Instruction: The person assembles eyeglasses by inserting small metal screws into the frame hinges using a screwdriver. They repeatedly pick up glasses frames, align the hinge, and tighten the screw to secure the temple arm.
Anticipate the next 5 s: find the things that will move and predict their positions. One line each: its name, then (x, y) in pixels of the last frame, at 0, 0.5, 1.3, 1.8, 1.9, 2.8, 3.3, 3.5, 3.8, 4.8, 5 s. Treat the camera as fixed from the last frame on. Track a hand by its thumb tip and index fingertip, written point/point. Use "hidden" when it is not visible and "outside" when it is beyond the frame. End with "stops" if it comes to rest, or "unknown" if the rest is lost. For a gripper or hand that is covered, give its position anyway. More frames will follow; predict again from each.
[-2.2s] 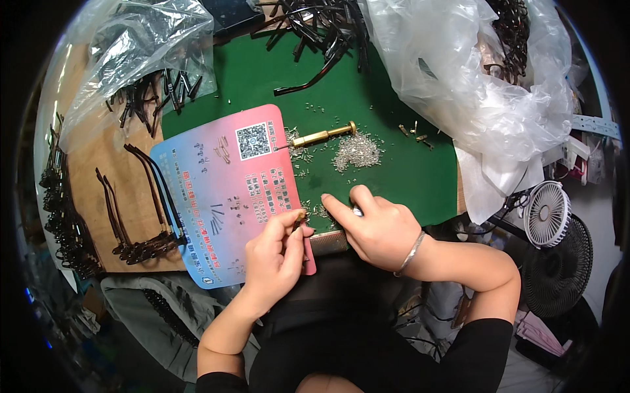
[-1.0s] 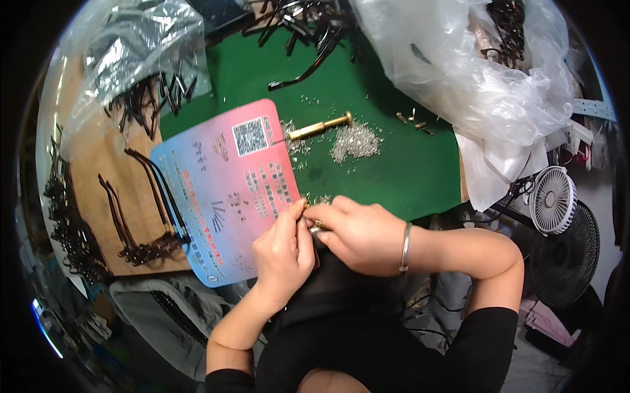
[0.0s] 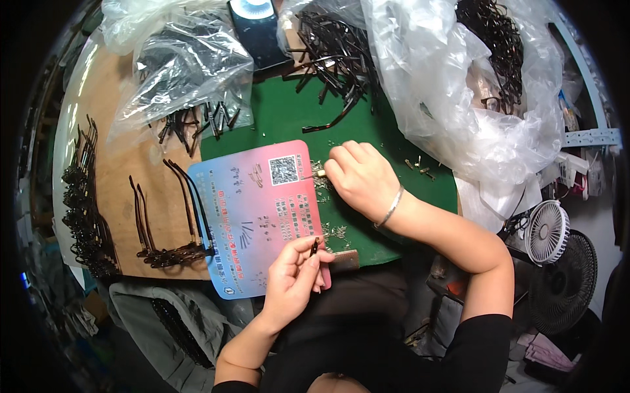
gold manual screwdriver: (323, 173) (352, 238) (333, 260) (326, 261) (335, 262) (325, 256) (325, 262) (336, 269) (341, 288) (349, 295) (359, 293)
dark brown temple arm: (315, 257) (332, 264) (308, 258) (309, 257) (311, 253) (307, 251) (307, 255) (308, 261) (313, 277) (323, 287) (316, 299)
left hand: (312, 256)/(315, 238) (332, 267)/(338, 259) (311, 259)/(307, 241) (305, 257)/(303, 239) (306, 257)/(304, 239) (303, 252)/(300, 238) (304, 258)/(301, 243) (304, 262)/(302, 249) (306, 280)/(307, 267) (318, 289)/(318, 276) (320, 291)/(321, 278)
right hand: (336, 176)/(338, 170) (335, 251)/(344, 248) (335, 264)/(318, 249) (334, 265)/(319, 246) (333, 265)/(325, 249) (319, 252)/(326, 256) (323, 270)/(327, 258) (322, 271)/(333, 259) (326, 290)/(337, 278) (336, 301)/(345, 281) (347, 299)/(353, 282)

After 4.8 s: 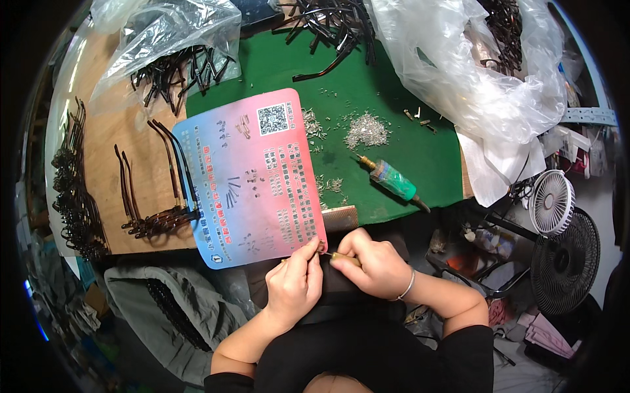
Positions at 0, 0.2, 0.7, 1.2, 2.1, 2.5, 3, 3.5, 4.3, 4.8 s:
gold manual screwdriver: (348, 259) (359, 257) (342, 237) (348, 148) (340, 100) stops
green electric screwdriver: (393, 181) (393, 181) (393, 181) (393, 181) (393, 181) (380, 176) (389, 180) (389, 176) (389, 175) (332, 214)
dark brown temple arm: (319, 251) (311, 265) (292, 298) (293, 275) (330, 249) (310, 236) (305, 211) (317, 211) (307, 215) (306, 208)
left hand: (314, 254)/(313, 238) (316, 256)/(316, 241) (319, 253)/(327, 244) (300, 231)/(308, 231) (328, 235)/(333, 227) (319, 226)/(322, 214) (303, 210)/(303, 190) (311, 202)/(313, 184) (303, 208)/(306, 191) (309, 207)/(305, 191)
right hand: (334, 266)/(343, 243) (346, 264)/(353, 245) (326, 245)/(334, 235) (350, 162)/(348, 151) (356, 224)/(353, 209) (369, 183)/(376, 153) (382, 189)/(377, 156) (379, 185)/(366, 156) (381, 184)/(365, 153) (339, 225)/(317, 202)

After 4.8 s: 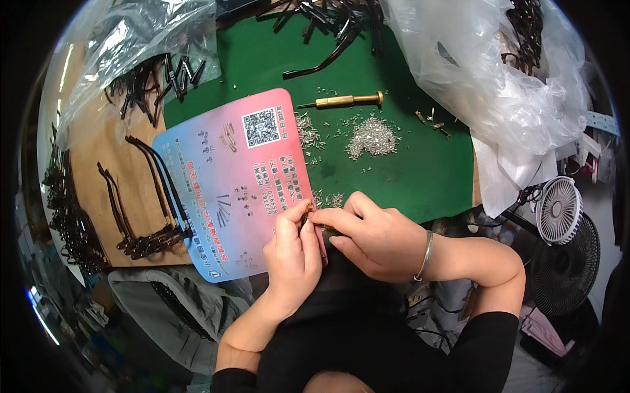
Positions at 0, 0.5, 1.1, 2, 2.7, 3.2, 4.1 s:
green electric screwdriver: (333, 230) (342, 225) (335, 236) (382, 194) (430, 119) (401, 217) (374, 207)
dark brown temple arm: (304, 222) (305, 222) (297, 225) hidden (317, 239) (322, 263) (317, 263)
dark brown temple arm: (323, 66) (323, 66) (323, 66) (231, 95) (340, 223) (352, 245) (342, 249)
left hand: (307, 220)/(303, 203) (308, 219)/(304, 200) (300, 224)/(289, 200) (309, 40)/(313, 34) (338, 230)/(347, 204) (348, 252)/(358, 227) (343, 249)/(351, 231)
right hand: (341, 242)/(316, 220) (330, 233)/(318, 217) (342, 253)/(331, 223) (367, 206)/(361, 182) (417, 115)/(424, 112) (363, 222)/(366, 215) (345, 235)/(354, 220)

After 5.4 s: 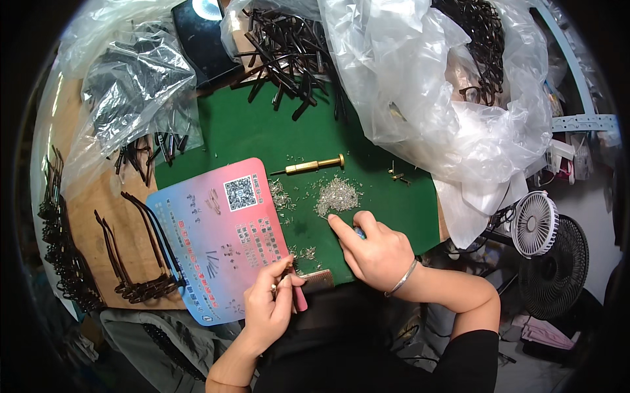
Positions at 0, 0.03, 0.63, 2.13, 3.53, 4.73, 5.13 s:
green electric screwdriver: (360, 233) (361, 233) (310, 279) (353, 234) (331, 295) (338, 233) (333, 229)
dark brown temple arm: (275, 293) (273, 295) (276, 283) hidden (246, 301) (273, 302) (274, 298)
dark brown temple arm: (293, 288) (293, 289) (283, 262) (266, 283) (202, 269) (244, 299) (249, 295)
dark brown eyeglass front frame: hidden hidden hidden hidden (294, 285) (290, 297) (288, 299)
left hand: (286, 280)/(291, 259) (285, 281)/(289, 260) (282, 268)/(283, 249) (259, 248)/(270, 238) (246, 256)/(242, 248) (268, 260)/(270, 252) (270, 259)/(273, 251)
right hand: (349, 244)/(335, 220) (349, 244)/(335, 220) (319, 286)/(301, 265) (346, 245)/(339, 220) (317, 309)/(317, 298) (327, 248)/(310, 222) (320, 241)/(304, 215)

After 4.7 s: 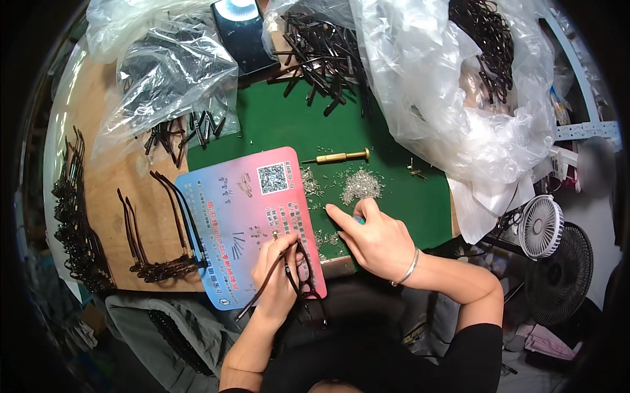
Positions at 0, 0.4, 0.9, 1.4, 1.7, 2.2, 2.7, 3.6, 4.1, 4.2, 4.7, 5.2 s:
green electric screwdriver: (359, 220) (355, 216) (344, 246) (340, 244) (331, 239) (328, 237) (345, 247) (364, 238) (361, 238) (360, 237) (345, 260) (348, 255)
dark brown temple arm: (294, 285) (296, 281) (292, 291) (292, 295) (294, 291) (297, 292) (296, 250) (287, 286) (282, 308) (285, 313) (274, 321) (270, 327)
dark brown temple arm: (266, 281) (271, 278) (254, 263) (251, 261) (254, 259) (249, 248) (240, 208) (271, 199) (229, 209) (226, 207) (214, 193) (217, 194)
dark brown eyeglass front frame: (311, 280) (309, 282) (304, 291) (304, 291) (304, 289) (307, 288) (296, 241) (290, 238) (281, 230) (280, 231) (283, 225) (285, 224)
left hand: (292, 244)/(294, 236) (294, 243)/(297, 235) (298, 240)/(300, 234) (297, 241)/(300, 234) (293, 239)/(297, 234) (296, 239)/(299, 230) (275, 195)/(273, 176) (314, 299)/(318, 295) (309, 279)/(307, 272) (311, 277)/(309, 274) (308, 276)/(305, 273) (305, 277)/(305, 277)
right hand: (348, 235)/(334, 209) (342, 228)/(328, 202) (334, 266)/(312, 248) (330, 264)/(311, 245) (328, 255)/(311, 234) (324, 256)/(313, 235) (339, 264)/(320, 241) (358, 250)/(339, 231) (355, 251)/(336, 227) (356, 249)/(335, 227) (342, 275)/(316, 266) (344, 272)/(319, 260)

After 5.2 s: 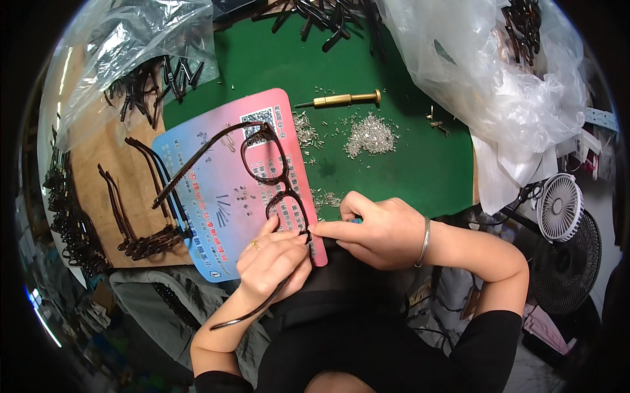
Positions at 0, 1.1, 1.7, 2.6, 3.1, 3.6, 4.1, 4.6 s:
green electric screwdriver: (354, 221) (353, 219) (349, 228) (346, 229) (347, 229) (367, 214) stops
dark brown temple arm: (264, 306) (271, 307) (284, 310) (286, 309) (288, 299) (150, 174) (150, 174) hidden
dark brown temple arm: (199, 153) (180, 155) (198, 148) (202, 146) (218, 137) (156, 171) (156, 171) hidden
dark brown eyeglass front frame: (280, 184) (274, 189) (282, 186) (285, 185) (286, 184) (162, 241) (168, 243) (180, 240)
left hand: (304, 245)/(304, 247) (308, 248)/(308, 245) (302, 243)/(302, 243) (304, 241)/(301, 245) (303, 240)/(304, 243) (212, 304)/(199, 304) (194, 225)/(185, 217) (153, 60)/(150, 46)
right hand: (350, 241)/(320, 226) (345, 238)/(315, 225) (348, 245)/(315, 236) (347, 244)/(316, 227) (346, 242)/(321, 221) (361, 225)/(350, 199) (362, 224)/(351, 200) (353, 221)/(347, 199)

